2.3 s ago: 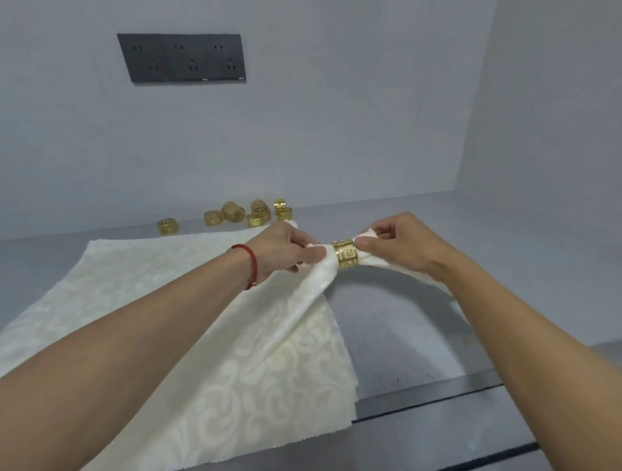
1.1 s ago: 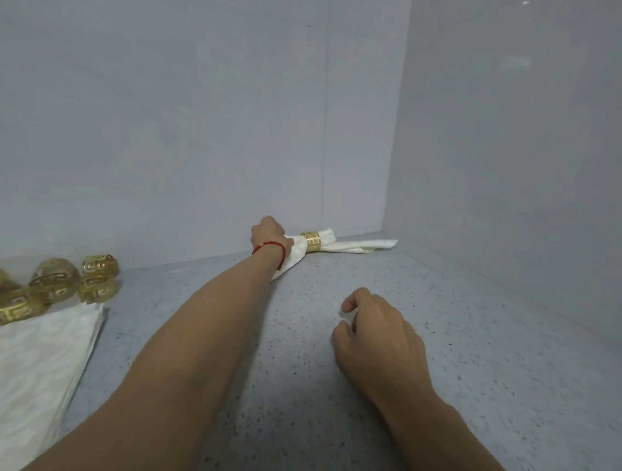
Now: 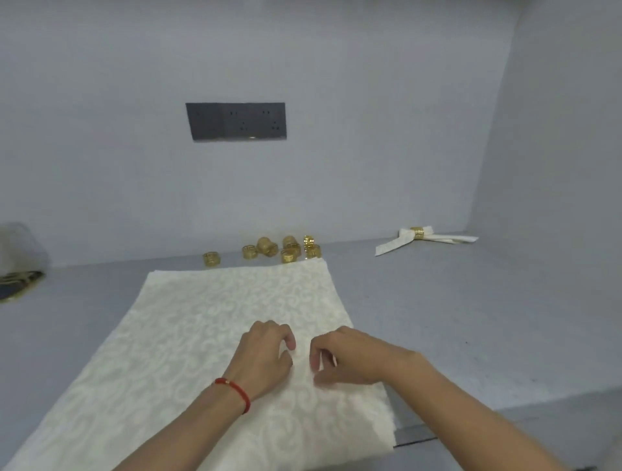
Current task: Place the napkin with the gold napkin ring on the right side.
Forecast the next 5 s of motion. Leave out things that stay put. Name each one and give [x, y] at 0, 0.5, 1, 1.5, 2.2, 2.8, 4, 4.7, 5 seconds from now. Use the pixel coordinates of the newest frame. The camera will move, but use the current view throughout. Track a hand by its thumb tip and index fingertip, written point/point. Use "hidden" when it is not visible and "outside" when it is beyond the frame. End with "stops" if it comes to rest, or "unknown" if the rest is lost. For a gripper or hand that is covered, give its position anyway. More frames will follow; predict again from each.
cream patterned napkin: [228, 340] [214, 353] [218, 354] [230, 369] [240, 381] [252, 360] [258, 359] stops
left hand: [286, 346]/[295, 342] [287, 453]/[279, 410] [233, 399]/[252, 400] [239, 412]/[253, 415] [180, 342]/[170, 358] [225, 322]/[227, 310] [246, 307]/[249, 294] [249, 306]/[254, 289] [249, 306]/[253, 291]
right hand: [315, 379]/[315, 367] [309, 406]/[314, 402] [301, 375]/[298, 352] [343, 379]/[362, 392] [286, 322]/[312, 333] [265, 313]/[261, 309] [254, 296]/[259, 295] [257, 295]/[261, 292] [260, 280]/[266, 281]

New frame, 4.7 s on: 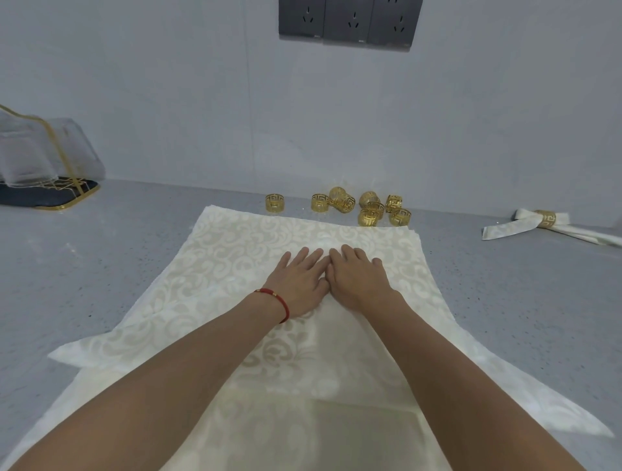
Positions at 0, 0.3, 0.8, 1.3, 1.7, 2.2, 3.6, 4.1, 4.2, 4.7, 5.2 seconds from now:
cream patterned napkin: [326, 340] [325, 339] [319, 336] [315, 330] [320, 332] [322, 333] [318, 326] [321, 330] [323, 329] [322, 320] [322, 323]
left hand: [323, 276]/[329, 253] [324, 276]/[327, 255] [323, 269]/[326, 258] [310, 228]/[318, 232] [323, 244]/[322, 245] [320, 241]/[324, 242] [305, 247]/[317, 242] [303, 248]/[312, 251] [296, 249]/[312, 251] [290, 255]/[311, 249] [303, 254]/[309, 243]
right hand: [333, 263]/[336, 259] [338, 244]/[343, 245] [338, 240]/[334, 240] [346, 250]/[335, 247] [343, 240]/[338, 241] [340, 246]/[332, 244] [346, 255]/[338, 256] [347, 259]/[345, 261] [355, 260]/[346, 260] [361, 262]/[344, 258] [349, 258]/[345, 257]

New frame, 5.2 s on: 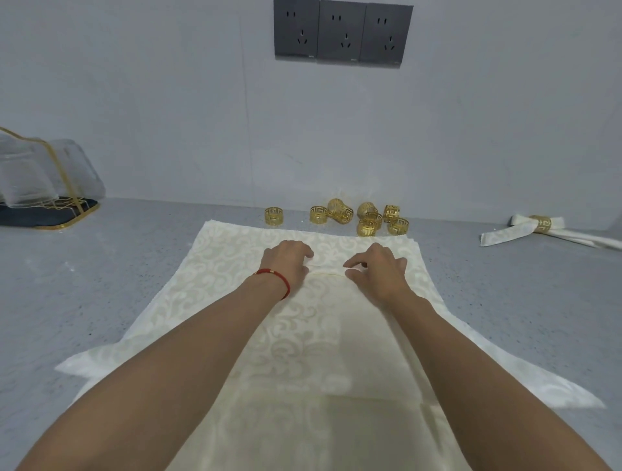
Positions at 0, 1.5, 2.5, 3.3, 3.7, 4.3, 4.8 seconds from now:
cream patterned napkin: [326, 335] [326, 336] [326, 342] [330, 345] [327, 354] [327, 357] [327, 360]
left hand: [303, 265]/[310, 255] [281, 279]/[292, 280] [282, 292]/[286, 291] [270, 303]/[282, 303] [257, 321]/[280, 323] [252, 322]/[271, 324] [255, 335]/[269, 337]
right hand: [350, 269]/[346, 267] [371, 282]/[358, 277] [371, 298]/[370, 301] [384, 310]/[378, 311] [403, 339]/[384, 334] [407, 341]/[396, 338] [398, 339]/[392, 336]

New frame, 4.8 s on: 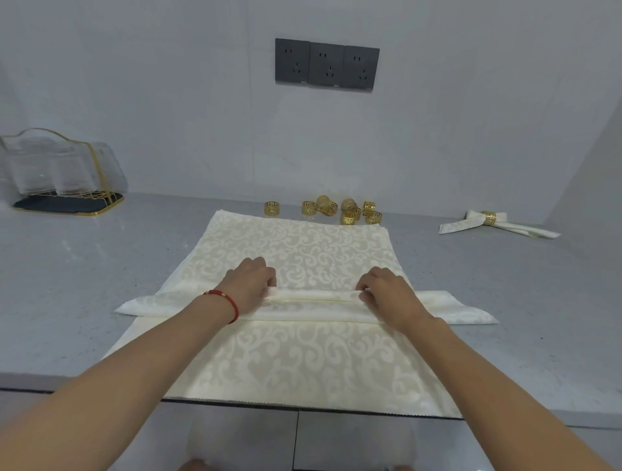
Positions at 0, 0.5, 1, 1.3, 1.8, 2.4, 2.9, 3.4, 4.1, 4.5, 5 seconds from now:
cream patterned napkin: [313, 306] [314, 309] [319, 318] [319, 318] [301, 319] [302, 322] [322, 329] [332, 323] [329, 325] [320, 322] [322, 308]
left hand: [260, 287]/[270, 289] [261, 297]/[273, 294] [235, 332]/[264, 324] [280, 335]/[283, 317] [290, 305]/[277, 312] [285, 318]/[290, 305] [295, 325]/[288, 322] [314, 316]/[286, 316] [308, 320]/[291, 326] [311, 315]/[289, 317] [317, 309]/[310, 301]
right hand: [365, 290]/[361, 289] [366, 296]/[365, 300] [381, 323]/[370, 323] [357, 316]/[365, 316] [299, 305]/[319, 275] [298, 312]/[320, 273] [312, 298]/[317, 279] [350, 316]/[367, 316] [352, 315]/[343, 318] [326, 314]/[335, 312] [327, 308]/[329, 295]

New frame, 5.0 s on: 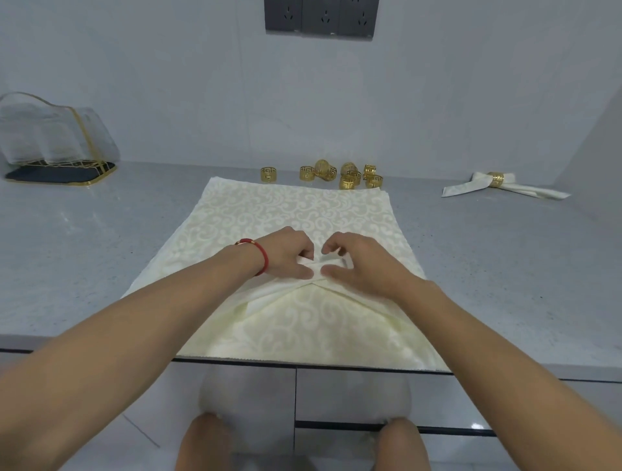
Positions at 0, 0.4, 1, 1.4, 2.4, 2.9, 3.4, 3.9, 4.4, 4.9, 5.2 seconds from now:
cream patterned napkin: [318, 271] [318, 268] [325, 268] [311, 212] [307, 203] [316, 206] [316, 212] [316, 218] [320, 214] [320, 215] [322, 219]
gold napkin ring: [347, 184] [347, 184] [347, 184] [347, 184] [373, 205] [357, 209] [362, 212] [339, 222] [335, 211] [331, 211] [334, 217]
left hand: [313, 271]/[306, 265] [312, 271]/[306, 263] [311, 274]/[311, 267] [278, 216]/[274, 209] [263, 221]/[260, 211] [274, 223]/[273, 210] [273, 219]/[268, 210] [282, 222]/[283, 212] [303, 229]/[303, 219] stops
right hand: [323, 271]/[325, 257] [329, 272]/[320, 267] [330, 268]/[322, 262] [345, 200]/[342, 204] [376, 207]/[384, 206] [359, 214]/[365, 201] [364, 226]/[363, 203] [342, 234]/[340, 213] [339, 220]/[340, 197] [348, 209]/[345, 207] [344, 217]/[340, 224]

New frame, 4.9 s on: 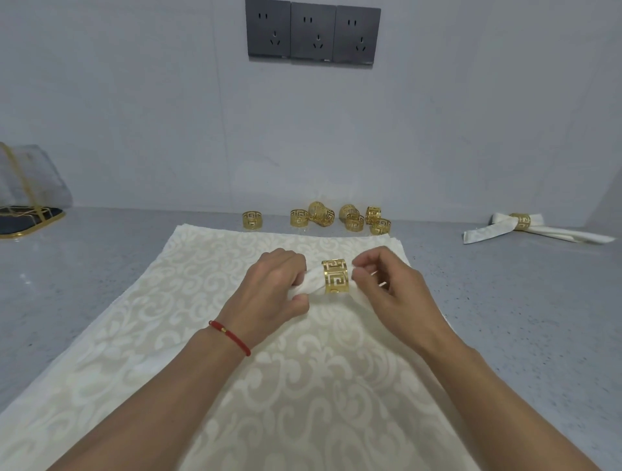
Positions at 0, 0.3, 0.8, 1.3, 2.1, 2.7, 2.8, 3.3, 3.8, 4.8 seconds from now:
cream patterned napkin: [319, 279] [322, 286] [327, 296] [332, 287] [332, 279] [334, 284] [334, 283] [350, 275] [440, 256] [537, 233]
gold napkin ring: [335, 276] [341, 285] [332, 296] [319, 289] [334, 278] [336, 285] [335, 285] [353, 275] [450, 256] [542, 232]
left hand: [296, 296]/[292, 285] [298, 294]/[298, 285] [344, 303]/[347, 283] [326, 307]/[324, 271] [315, 268]/[322, 261] [325, 282]/[321, 270] [324, 281]/[319, 269] [333, 261]/[331, 267] [411, 251]/[398, 259] [520, 226]/[499, 221]
right hand: [358, 270]/[354, 267] [354, 282]/[348, 292] [341, 292]/[341, 298] [360, 282]/[366, 290] [351, 265]/[370, 275] [332, 292]/[341, 255] [330, 290]/[337, 266] [378, 259]/[375, 274] [504, 274]/[507, 277] [618, 273]/[604, 280]

